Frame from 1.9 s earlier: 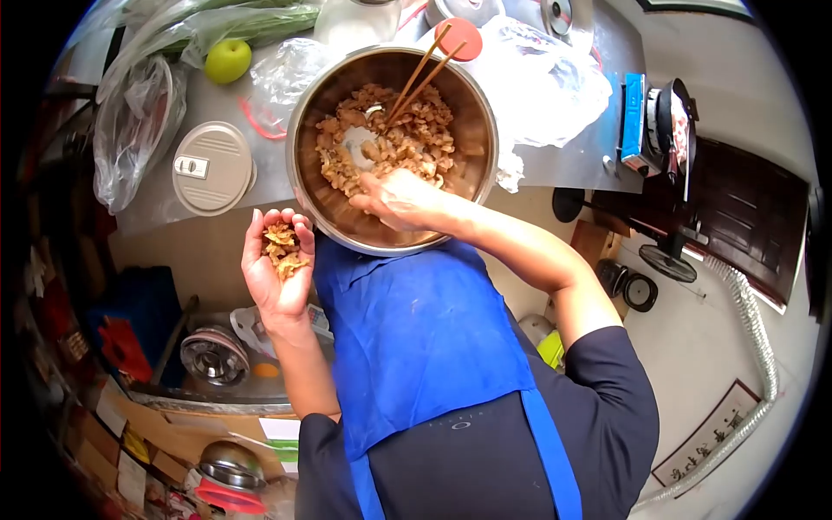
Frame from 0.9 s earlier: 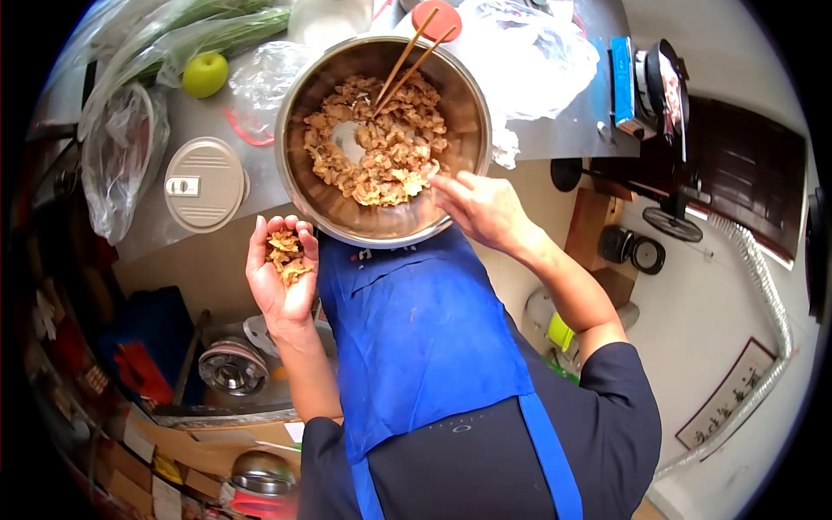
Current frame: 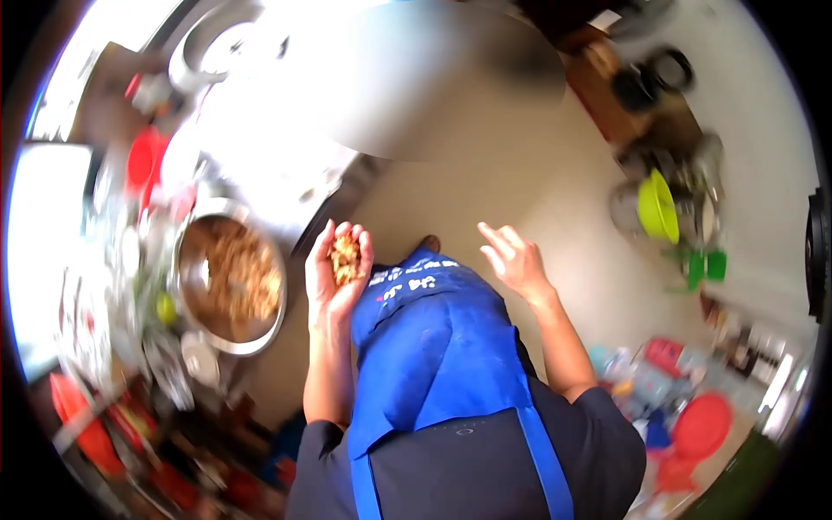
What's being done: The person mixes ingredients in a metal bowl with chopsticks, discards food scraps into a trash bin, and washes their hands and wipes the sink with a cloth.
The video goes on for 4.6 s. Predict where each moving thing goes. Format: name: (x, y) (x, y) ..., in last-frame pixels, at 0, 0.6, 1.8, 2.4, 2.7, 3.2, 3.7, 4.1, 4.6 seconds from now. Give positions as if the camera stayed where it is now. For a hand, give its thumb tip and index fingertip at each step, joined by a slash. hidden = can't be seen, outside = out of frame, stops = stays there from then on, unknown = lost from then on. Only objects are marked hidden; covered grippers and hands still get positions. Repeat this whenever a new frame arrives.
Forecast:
handful of brown food scraps: (345, 257) (605, 209) (729, 281) (743, 313) (745, 324) (747, 329) (748, 352) (747, 363) (745, 376)
left hand: (330, 227)/(342, 235) (619, 194)/(624, 201) (732, 279)/(733, 282) (746, 312)/(746, 314) (746, 324)/(747, 325) (749, 327)/(750, 329) (748, 353)/(749, 354) (748, 363)/(748, 364) (745, 376)/(745, 377)
right hand: (488, 253)/(485, 231) (626, 285)/(634, 277) (719, 319)/(720, 319) (730, 346)/(729, 347) (734, 356)/(733, 357) (743, 349)/(743, 349) (737, 370)/(737, 371) (742, 379)/(742, 380) (735, 392)/(734, 393)

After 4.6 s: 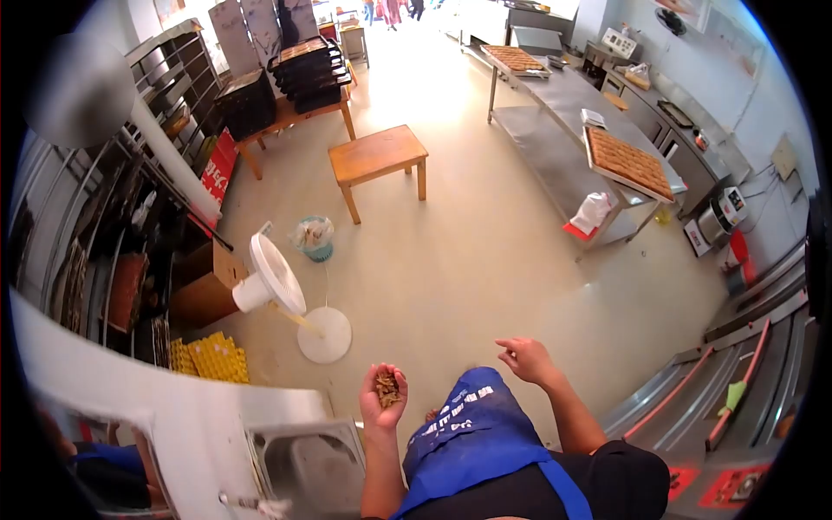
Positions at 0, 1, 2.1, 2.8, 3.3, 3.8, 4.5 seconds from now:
handful of brown food scraps: (386, 387) (296, 217) (301, 245) stops
left hand: (373, 368)/(377, 368) (291, 223)/(292, 218) (292, 250)/(298, 251) (287, 249)/(297, 255) (297, 232)/(296, 243) (296, 215)/(295, 237) (333, 196)/(333, 211)
right hand: (500, 355)/(498, 344) (387, 174)/(384, 172) (355, 174)/(355, 176) (357, 171)/(356, 171) (353, 161)/(354, 162) (356, 154)/(356, 154) (445, 154)/(449, 154)

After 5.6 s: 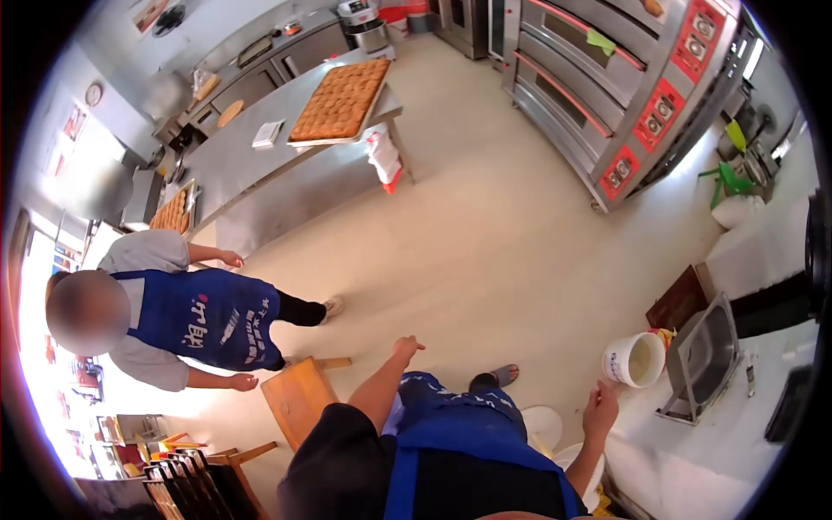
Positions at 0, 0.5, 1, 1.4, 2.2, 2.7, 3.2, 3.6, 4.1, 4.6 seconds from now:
left hand: (417, 337)/(416, 342) (468, 308)/(469, 305) (593, 248)/(584, 251) (678, 278)/(667, 284) (733, 331)/(720, 355) (726, 334)/(715, 355) (722, 337)/(714, 358) (715, 347)/(709, 365) (705, 370)/(699, 380) (716, 369)/(705, 378)
right hand: (594, 392)/(598, 382) (625, 388)/(629, 382) (601, 416)/(604, 419) (600, 425)/(599, 429) (683, 399)/(684, 405) (743, 354)/(747, 368) (765, 340)/(765, 368) (759, 344)/(772, 361) (708, 365)/(704, 373) (716, 375)/(711, 372)

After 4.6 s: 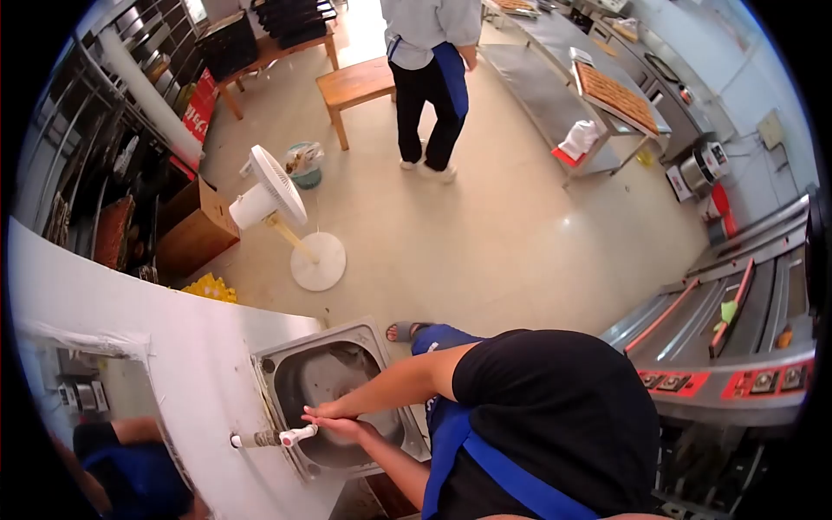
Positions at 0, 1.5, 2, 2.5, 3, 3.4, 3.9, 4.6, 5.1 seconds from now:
left hand: (311, 421)/(307, 408) (295, 415)/(297, 405) (305, 418)/(304, 407) (323, 407)/(317, 419) (328, 399)/(322, 392) (324, 407)/(320, 393) (318, 413)/(315, 405) (327, 409)/(320, 396) (334, 408)/(327, 396)
right hand: (301, 418)/(310, 423) (308, 416)/(313, 413) (314, 418)/(318, 415) (322, 414)/(320, 408) (329, 421)/(324, 413) (330, 411)/(321, 407) (313, 391)/(311, 396) (323, 403)/(315, 399) (323, 429)/(331, 420)

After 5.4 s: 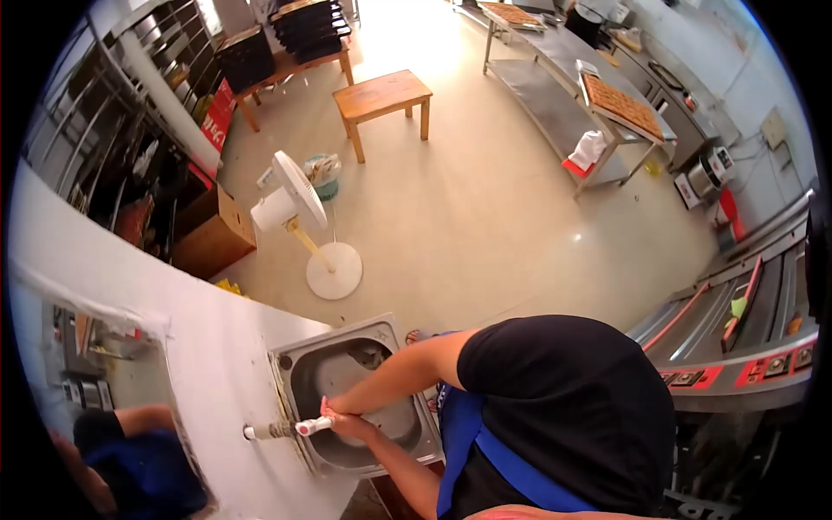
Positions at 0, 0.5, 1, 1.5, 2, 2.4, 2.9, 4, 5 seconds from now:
small gray cleaning cloth: (368, 356) (368, 356) (368, 356) (368, 356) (368, 356) (368, 356) (368, 356) (368, 356) (387, 378)
left hand: (325, 408)/(326, 396) (327, 393)/(331, 385) (333, 414)/(337, 408) (342, 405)/(347, 400) (357, 404)/(358, 399) (342, 414)/(340, 411) (326, 407)/(326, 396) (356, 463)/(353, 452) (496, 490)/(492, 486)
right hand: (336, 411)/(345, 409) (324, 397)/(334, 398) (315, 411)/(312, 416) (349, 425)/(346, 416) (348, 415)/(353, 412) (348, 416)/(348, 412) (342, 410)/(341, 410) (319, 433)/(291, 420) (381, 373)/(375, 382)

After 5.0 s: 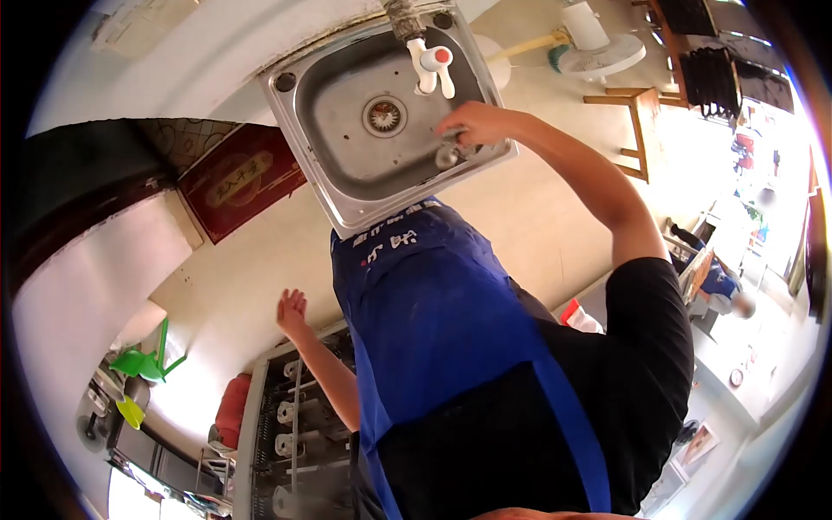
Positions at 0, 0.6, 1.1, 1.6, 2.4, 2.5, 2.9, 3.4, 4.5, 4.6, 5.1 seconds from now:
small gray cleaning cloth: (451, 151) (385, 194) (381, 143) (316, 165) (394, 55) (394, 44) (348, 54) (398, 84) (415, 96) (368, 81) (342, 113)
left hand: (284, 295)/(285, 288) (305, 317)/(307, 312) (319, 310)/(321, 306) (326, 315)/(329, 313) (322, 306)/(325, 304) (324, 311)/(327, 309) (330, 327)/(332, 323) (314, 308)/(320, 302) (331, 308)/(336, 305) (334, 315)/(338, 311) (312, 323)/(316, 317)
right hand: (456, 143)/(441, 135) (397, 199)/(388, 188) (376, 149)/(375, 134) (317, 175)/(317, 160) (389, 45)/(408, 36) (395, 30)/(416, 22) (344, 44)/(357, 43) (395, 89)/(401, 80) (424, 94)/(413, 85) (379, 81)/(370, 71) (342, 110)/(338, 104)

